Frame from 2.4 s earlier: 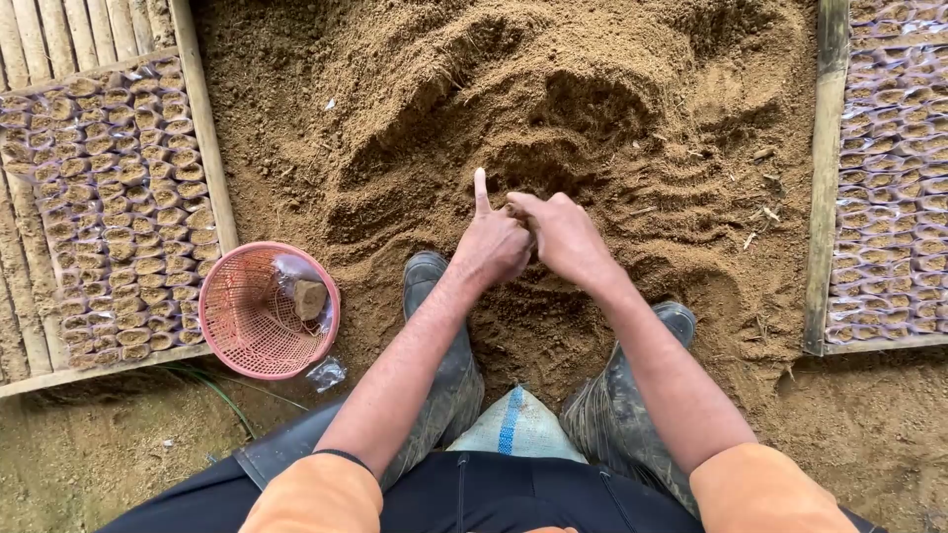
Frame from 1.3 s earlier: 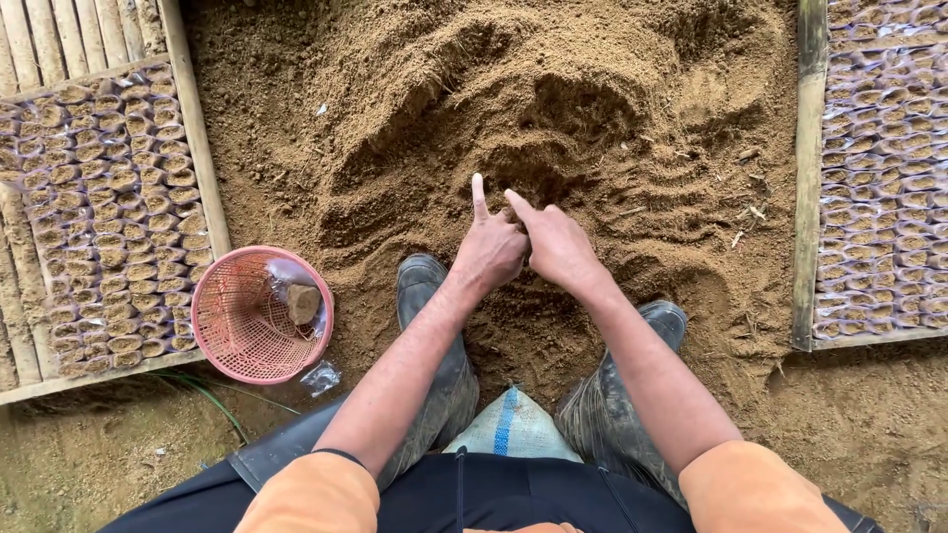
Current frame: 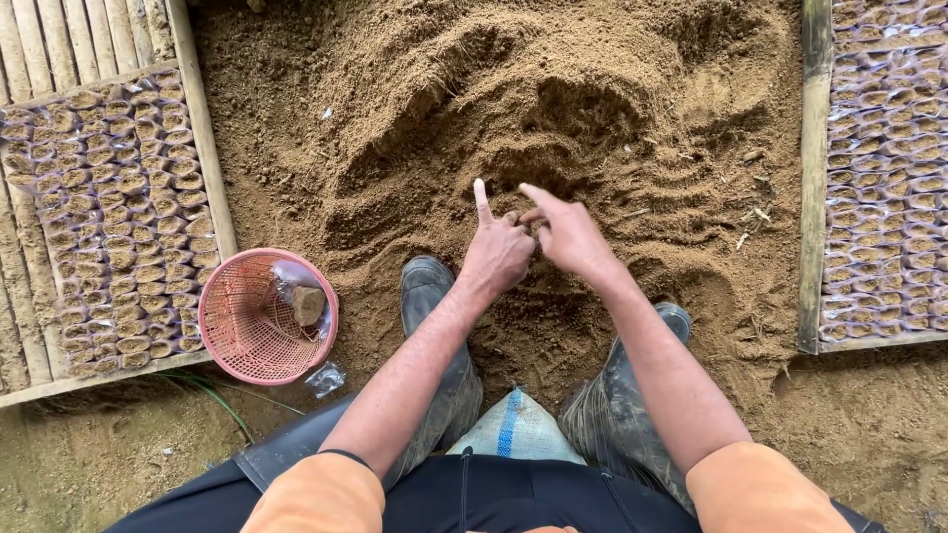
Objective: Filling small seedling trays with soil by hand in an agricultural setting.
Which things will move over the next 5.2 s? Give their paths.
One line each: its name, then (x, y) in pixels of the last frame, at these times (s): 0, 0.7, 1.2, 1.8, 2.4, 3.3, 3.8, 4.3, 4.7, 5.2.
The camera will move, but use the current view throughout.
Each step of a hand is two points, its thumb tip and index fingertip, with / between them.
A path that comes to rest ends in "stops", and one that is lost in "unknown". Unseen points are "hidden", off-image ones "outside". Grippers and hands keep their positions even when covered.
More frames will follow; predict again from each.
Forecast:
left hand: (516, 241)/(512, 252) (517, 239)/(521, 247) (511, 242)/(517, 250) (515, 236)/(522, 238) (521, 242)/(521, 245) stops
right hand: (543, 238)/(517, 187) (536, 237)/(520, 217) (558, 243)/(548, 206) (536, 239)/(508, 206) (543, 254)/(537, 228) (544, 251)/(537, 225) (543, 254)/(509, 210) (548, 239)/(538, 227) (548, 248)/(516, 196) (548, 248)/(539, 230)

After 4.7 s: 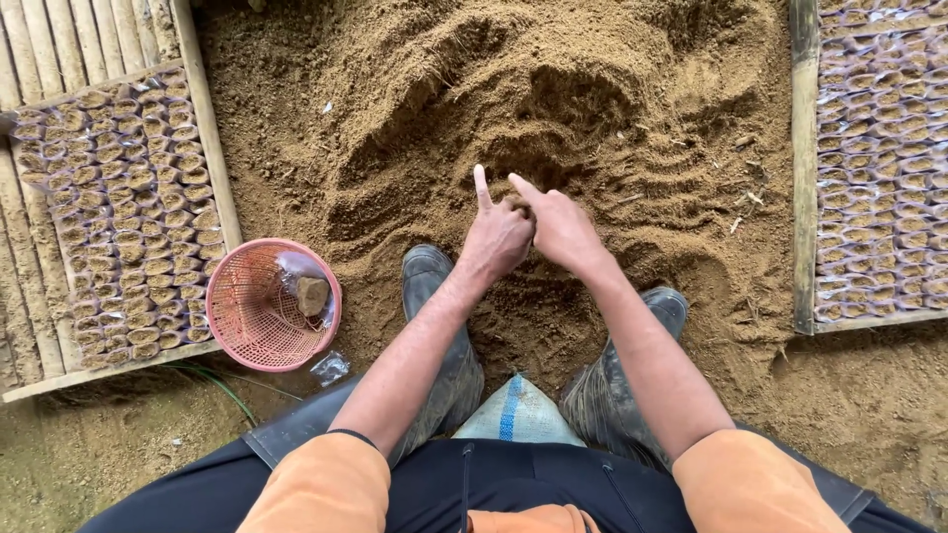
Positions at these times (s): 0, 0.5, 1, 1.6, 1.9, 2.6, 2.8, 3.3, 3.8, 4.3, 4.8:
small plastic seedling bag with soil: (524, 213) (535, 224) (531, 217) (534, 226) (525, 199) (507, 193) (507, 191) (527, 189) (535, 191) (515, 190) (513, 192)
left hand: (519, 224)/(523, 224) (526, 230)/(527, 227) (526, 225)/(527, 219) (530, 225)/(535, 211) (487, 168)/(497, 172) (481, 167)/(517, 177) (480, 169)/(513, 181) (502, 155)/(537, 173) (514, 160)/(544, 180) (490, 157)/(525, 172) (491, 164)/(524, 180)
right hand: (546, 229)/(513, 179) (546, 233)/(538, 216) (543, 216)/(526, 204) (538, 217)/(531, 218) (544, 199)/(535, 196) (515, 207)/(514, 206) (518, 202)/(511, 199) (533, 167)/(529, 159) (555, 146)/(551, 158) (559, 176)/(523, 145) (542, 197)/(508, 180)

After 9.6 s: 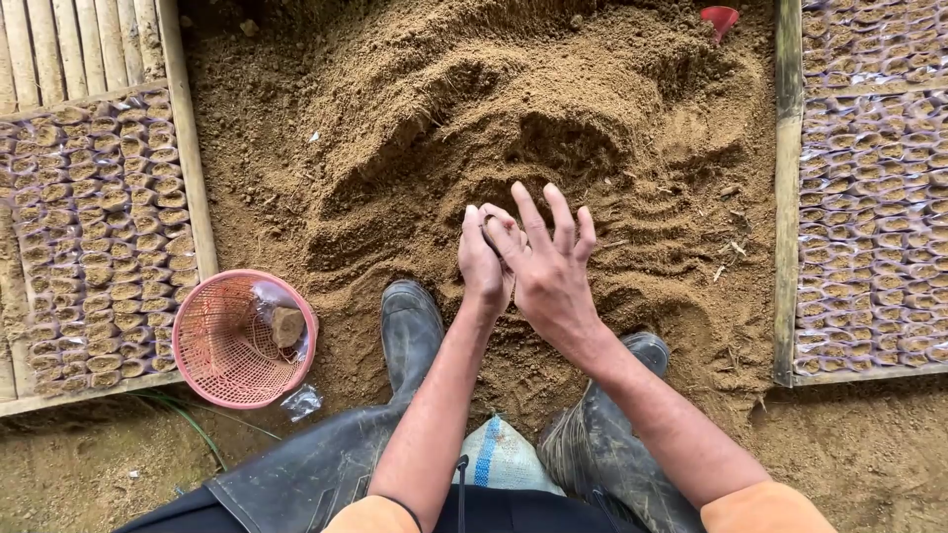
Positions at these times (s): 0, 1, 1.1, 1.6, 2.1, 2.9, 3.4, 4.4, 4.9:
right hand: (531, 246)/(494, 225) (541, 240)/(506, 214) (533, 242)/(497, 216) (524, 254)/(488, 227) (542, 244)/(500, 213) (518, 252)/(490, 227) (522, 248)/(490, 226) (515, 250)/(485, 243) (517, 252)/(487, 239)

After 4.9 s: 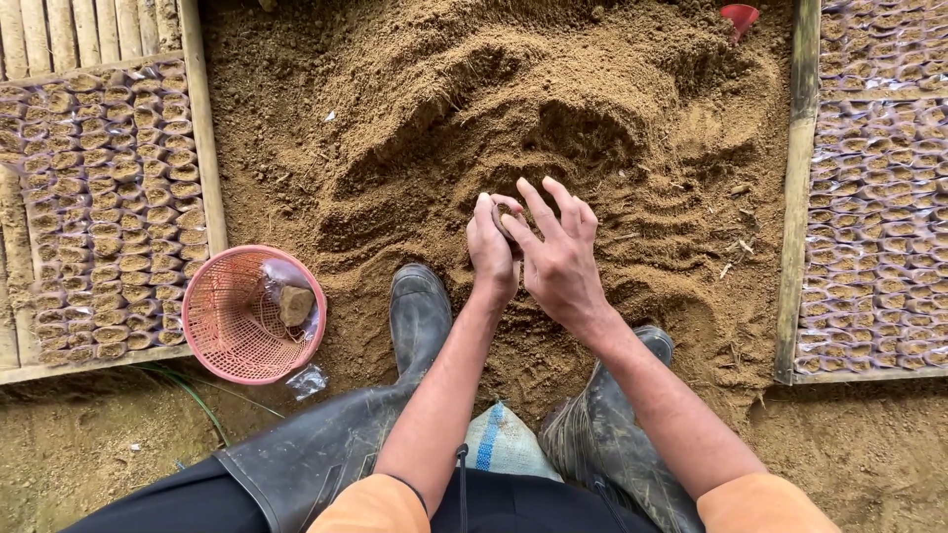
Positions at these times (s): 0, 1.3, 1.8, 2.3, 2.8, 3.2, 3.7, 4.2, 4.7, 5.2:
left hand: (482, 194)/(517, 209) (479, 196)/(515, 207) (480, 193)/(517, 205) (475, 194)/(513, 206) (461, 197)/(511, 205) (469, 194)/(518, 206) stops
right hand: (536, 237)/(507, 223) (524, 242)/(499, 214) (527, 242)/(500, 214) (526, 246)/(500, 212) (522, 244)/(500, 213) (521, 244)/(501, 216) (527, 245)/(501, 214) (527, 246)/(504, 211) (521, 247)/(498, 213) (519, 246)/(499, 216)

